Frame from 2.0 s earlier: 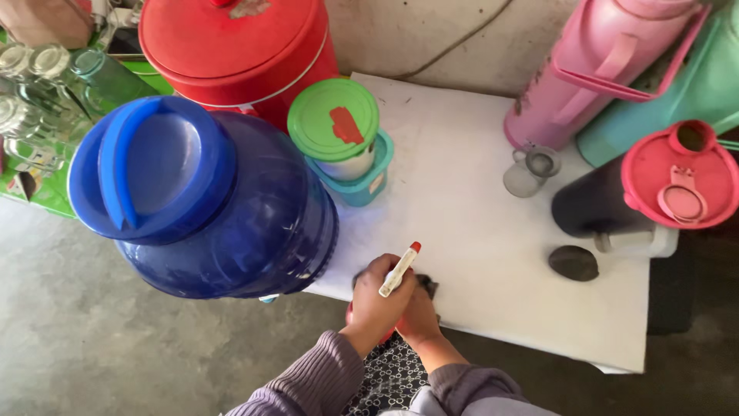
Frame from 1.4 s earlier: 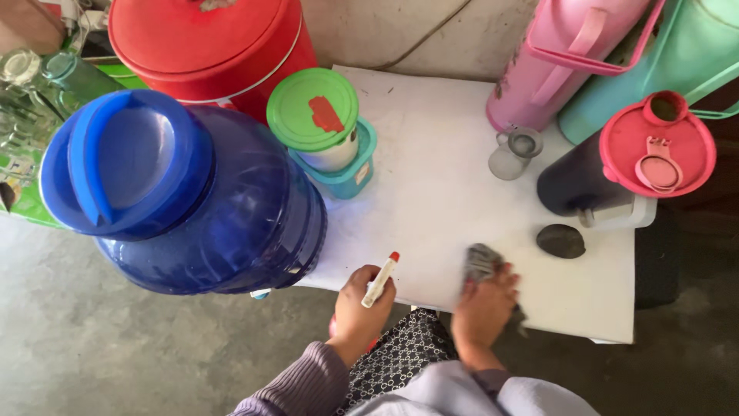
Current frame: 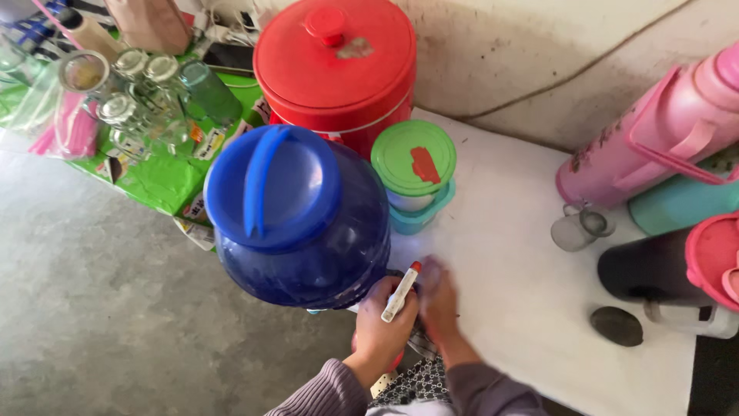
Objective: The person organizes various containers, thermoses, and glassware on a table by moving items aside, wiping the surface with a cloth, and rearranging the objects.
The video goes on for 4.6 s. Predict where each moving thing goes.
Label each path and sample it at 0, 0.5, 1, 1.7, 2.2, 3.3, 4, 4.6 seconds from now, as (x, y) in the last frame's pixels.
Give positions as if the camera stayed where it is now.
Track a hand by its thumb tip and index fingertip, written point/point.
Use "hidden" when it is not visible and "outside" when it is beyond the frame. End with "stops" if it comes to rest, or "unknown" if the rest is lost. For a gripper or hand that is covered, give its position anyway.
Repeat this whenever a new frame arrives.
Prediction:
red spray bottle with white nozzle: (391, 310) (393, 286) (407, 284) (432, 266) (428, 215) (440, 189) (431, 195) (423, 172)
dark grey cloth: (418, 312) (429, 327) (429, 327) (429, 327) (429, 327) (472, 234) (474, 202) (512, 172)
teal tub with green-lidded jar stacked in it: (415, 183) (407, 186) (497, 205) (597, 275) (601, 264) stops
left hand: (410, 294)/(405, 285) (415, 268)/(410, 263) (429, 267)/(425, 268) (457, 245)/(438, 244) (445, 198)/(433, 205) (463, 173)/(447, 178) (449, 187)/(429, 192) (439, 159)/(423, 156)
right hand: (419, 270)/(431, 258) (431, 199)/(427, 205) (514, 230)/(502, 235) (599, 307)/(589, 306) (495, 268)/(485, 270) (458, 249)/(480, 239) (464, 225)/(491, 212) (492, 176)/(519, 165)

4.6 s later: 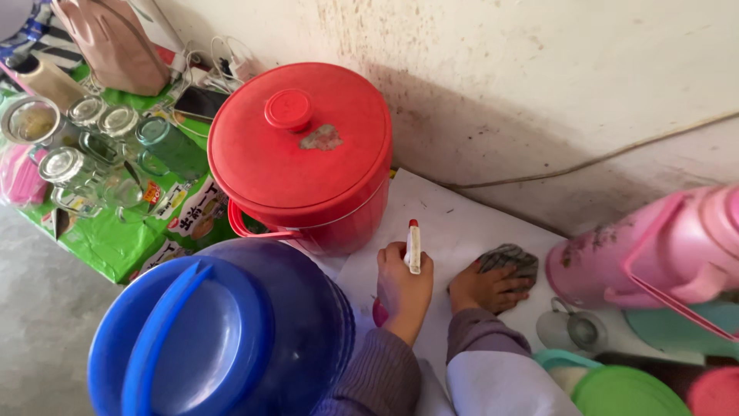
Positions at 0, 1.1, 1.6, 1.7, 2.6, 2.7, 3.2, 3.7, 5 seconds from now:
red spray bottle with white nozzle: (405, 268) (404, 262) (398, 326) (399, 332) (398, 317) (401, 321) (398, 334) (400, 336) (405, 296)
dark grey cloth: (506, 268) (418, 211) (404, 266) (400, 282) (444, 276) (453, 298) (433, 363) (479, 323) (427, 235)
left hand: (424, 256)/(408, 249) (414, 244)/(402, 238) (415, 312)/(402, 297) (416, 316)/(404, 304) (413, 303)/(402, 290) (416, 309)/(406, 294) (414, 321)/(405, 309) (416, 327)/(408, 314) (418, 276)/(407, 266)
right hand: (485, 260)/(515, 251) (404, 221)/(398, 211) (401, 283)/(402, 267) (400, 305)/(404, 289) (435, 285)/(436, 268) (419, 304)/(420, 292) (445, 340)/(434, 337) (438, 305)/(484, 297) (395, 239)/(392, 217)

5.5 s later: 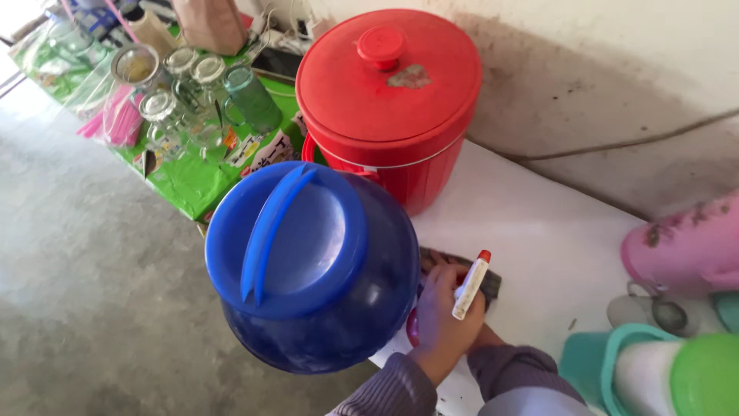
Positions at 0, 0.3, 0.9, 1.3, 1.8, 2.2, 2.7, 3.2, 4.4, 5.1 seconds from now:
red spray bottle with white nozzle: (457, 298) (461, 324) (522, 290) (582, 266) (548, 261) (497, 233) (465, 224) (474, 240) (708, 222) (576, 240)
dark grey cloth: (465, 278) (497, 359) (496, 353) stops
pink thermos: (687, 248) (687, 248) (687, 248) outside outside (574, 128) (528, 114) (523, 111) (538, 119) (538, 119)
mint green thermos: (726, 312) (726, 312) (726, 312) (726, 312) (726, 312) (726, 312) (726, 312) (726, 312) outside outside
left hand: (475, 290)/(467, 273) (484, 317)/(478, 302) (557, 281)/(547, 263) (617, 259)/(611, 243) (580, 249)/(565, 230) (529, 221)/(498, 203) (495, 204)/(460, 198) (508, 224)/(473, 213) outside/(737, 201) (618, 234)/(595, 217)
right hand: (420, 289)/(424, 261) (440, 359)/(439, 328) (624, 248)/(648, 242) outside outside/(729, 202) (577, 142)/(563, 151) (522, 118)/(506, 125) (532, 127)/(531, 128) outside outside

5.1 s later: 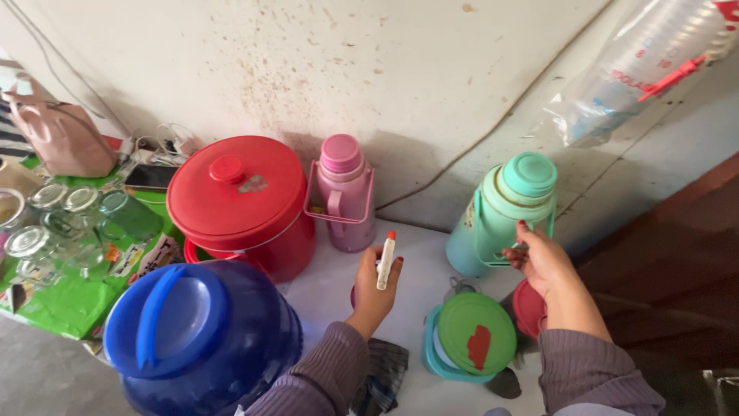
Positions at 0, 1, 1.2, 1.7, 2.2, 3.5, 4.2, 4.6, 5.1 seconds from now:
red spray bottle with white nozzle: (380, 270) (342, 293) (347, 295) (408, 269) (409, 281) (381, 309) (428, 298) (416, 310) (391, 314)
teal tub with green-lidded jar stacked in it: (469, 340) (469, 340) (469, 340) (469, 340) (469, 340) (461, 341) (512, 227) (499, 245) (502, 246)
mint green thermos: (501, 217) (416, 205) (417, 207) (410, 209) stops
dark pitcher with red lid: (527, 312) (527, 312) (527, 312) (527, 312) (559, 276) (571, 266) stops
left hand: (400, 260)/(388, 252) (362, 282)/(350, 272) (367, 285)/(355, 271) (431, 265)/(421, 251) (431, 277)/(420, 263) (404, 304)/(393, 292) (451, 297)/(441, 281) (439, 308)/(428, 294) (412, 309)/(400, 298)
right hand: (523, 223)/(523, 238) (413, 212)/(407, 225) (417, 214)/(420, 224) (554, 326)/(555, 356) (570, 287)/(557, 302) (481, 348)/(472, 358) (522, 252)/(515, 246) (513, 266)/(508, 258) (499, 288)/(505, 297)

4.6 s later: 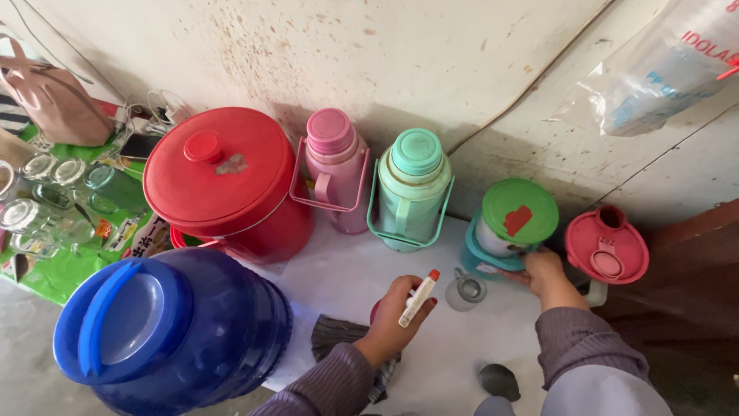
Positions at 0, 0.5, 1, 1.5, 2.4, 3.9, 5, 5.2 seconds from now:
red spray bottle with white nozzle: (409, 304) (383, 306) (360, 316) (326, 331) (407, 367) (379, 395) (454, 398) (451, 400)
dark grey cloth: (350, 349) (350, 349) (350, 349) (350, 349) (350, 349) (505, 381) outside (562, 399)
small clear glass jug: (465, 291) (465, 291) (454, 275) stops
dark oval stone: (499, 381) (499, 381) (499, 381) (499, 381) (513, 320) (525, 321) stops
left hand: (434, 303)/(423, 287) (405, 302)/(393, 289) (382, 310)/(371, 297) (346, 319)/(334, 310) (431, 362)/(420, 346) (403, 388)/(393, 374) (480, 396)/(468, 378) (474, 399)/(463, 381)
right hand: (523, 252)/(519, 243) (506, 275)/(513, 284) (446, 283)/(467, 260) (372, 330)/(384, 304) (498, 326)/(523, 307) (484, 350)/(508, 335) (518, 399)/(539, 381) (532, 368)/(552, 352)

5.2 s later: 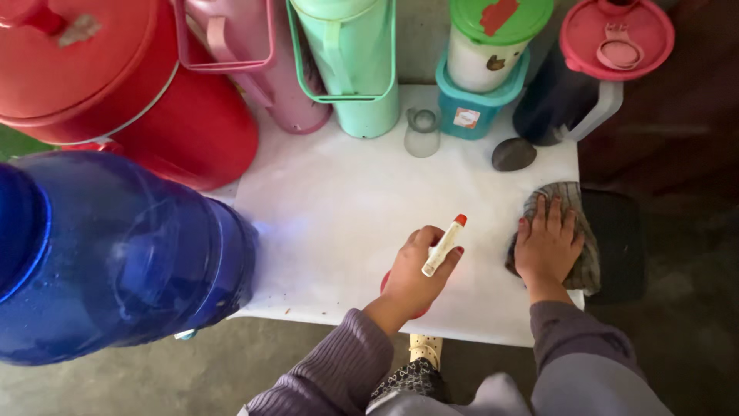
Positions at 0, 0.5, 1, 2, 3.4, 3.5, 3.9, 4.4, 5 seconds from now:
red spray bottle with white nozzle: (432, 260) (401, 271) (400, 276) (360, 296) (278, 268) (277, 277) (289, 300) (287, 331) (272, 295)
dark grey cloth: (558, 236) (499, 253) (513, 236) (504, 283) (294, 222) (330, 262) (371, 332) (442, 284) (323, 193)
left hand: (457, 251)/(443, 239) (427, 258)/(414, 247) (426, 265)/(413, 254) (381, 278)/(370, 274) (284, 241)/(278, 240) (282, 250)/(279, 254) (294, 277)/(288, 285) (297, 310)/(288, 317) (279, 268)/(276, 272)
right hand: (522, 219)/(541, 195) (470, 248)/(476, 219) (484, 221)/(498, 196) (509, 265)/(532, 241) (284, 256)/(261, 236) (312, 292)/(306, 286) (374, 319)/(361, 303) (437, 263)/(453, 236) (306, 190)/(306, 160)

